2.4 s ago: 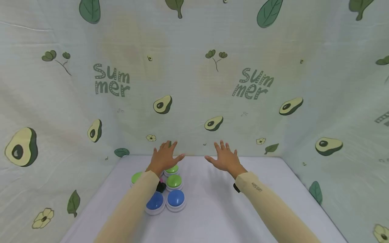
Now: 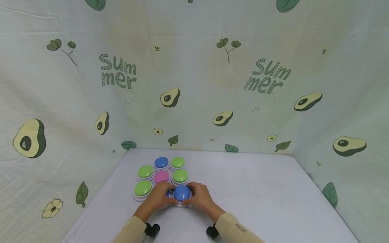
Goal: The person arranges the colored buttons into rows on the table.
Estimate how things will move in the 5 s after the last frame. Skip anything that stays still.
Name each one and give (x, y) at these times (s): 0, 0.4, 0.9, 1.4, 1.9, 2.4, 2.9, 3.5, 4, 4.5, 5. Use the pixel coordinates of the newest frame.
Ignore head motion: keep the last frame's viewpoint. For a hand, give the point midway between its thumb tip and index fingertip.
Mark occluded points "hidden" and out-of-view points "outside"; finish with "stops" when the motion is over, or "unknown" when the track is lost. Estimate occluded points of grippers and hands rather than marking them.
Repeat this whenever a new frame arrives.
blue button with white base: (182, 194) (184, 193) (190, 190) (198, 184) (206, 177) (212, 172) (214, 169) stops
left hand: (178, 199) (179, 198) (185, 194) (192, 187) (202, 179) (208, 174) (210, 170) stops
right hand: (184, 198) (186, 197) (191, 193) (200, 187) (209, 180) (215, 175) (219, 171) stops

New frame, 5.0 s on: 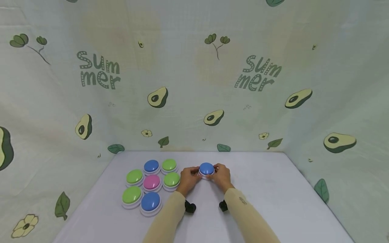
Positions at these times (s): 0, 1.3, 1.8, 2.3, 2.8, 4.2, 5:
left hand: (202, 174) (188, 175) (168, 180) (165, 183) (168, 185) (168, 186) (171, 190)
right hand: (212, 174) (206, 165) (174, 179) (173, 183) (174, 185) (174, 187) (178, 190)

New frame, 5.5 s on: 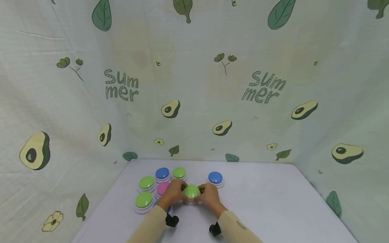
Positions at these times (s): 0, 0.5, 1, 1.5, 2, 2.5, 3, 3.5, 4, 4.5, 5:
green button with white base: (191, 193) (203, 195) (219, 195) (232, 192) (236, 185) (235, 180) stops
left hand: (189, 197) (201, 198) (216, 198) (228, 199) (236, 198) (237, 194) stops
right hand: (196, 198) (207, 199) (224, 198) (237, 196) (242, 189) (241, 185) stops

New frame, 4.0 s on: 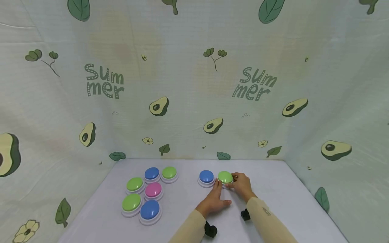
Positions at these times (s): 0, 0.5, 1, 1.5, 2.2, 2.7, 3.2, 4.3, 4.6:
left hand: (228, 194) (227, 192) (226, 193) (222, 197) (175, 196) (147, 210) (144, 217) stops
right hand: (231, 183) (231, 183) (232, 183) (233, 181) (188, 186) (158, 207) (152, 214) stops

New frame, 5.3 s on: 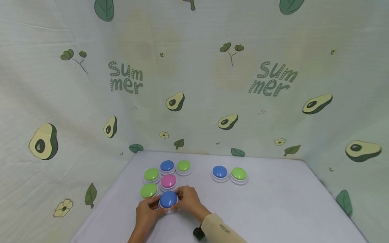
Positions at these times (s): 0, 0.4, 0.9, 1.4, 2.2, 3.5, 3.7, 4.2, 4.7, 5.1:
blue button with white base: (169, 200) (175, 201) (190, 199) (213, 195) (244, 192) (260, 179) stops
left hand: (163, 207) (169, 207) (185, 204) (209, 200) (239, 197) (259, 190) stops
right hand: (173, 205) (179, 204) (193, 203) (217, 200) (249, 197) (267, 184) stops

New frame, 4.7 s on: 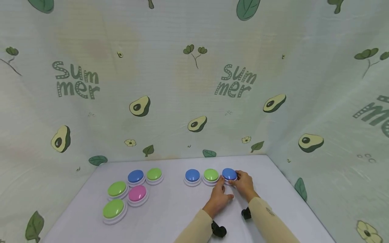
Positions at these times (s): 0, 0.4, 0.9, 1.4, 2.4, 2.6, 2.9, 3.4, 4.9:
pink button with white base: (137, 194) (137, 194) (137, 194) (137, 194) (137, 194) (137, 194) (137, 194) (139, 192) (151, 194)
left hand: (230, 189) (230, 188) (230, 189) (230, 189) (198, 199) (178, 192) (154, 186) (137, 191) (147, 199)
right hand: (236, 179) (236, 179) (236, 180) (236, 180) (200, 176) (184, 180) (166, 188) (151, 196) (156, 198)

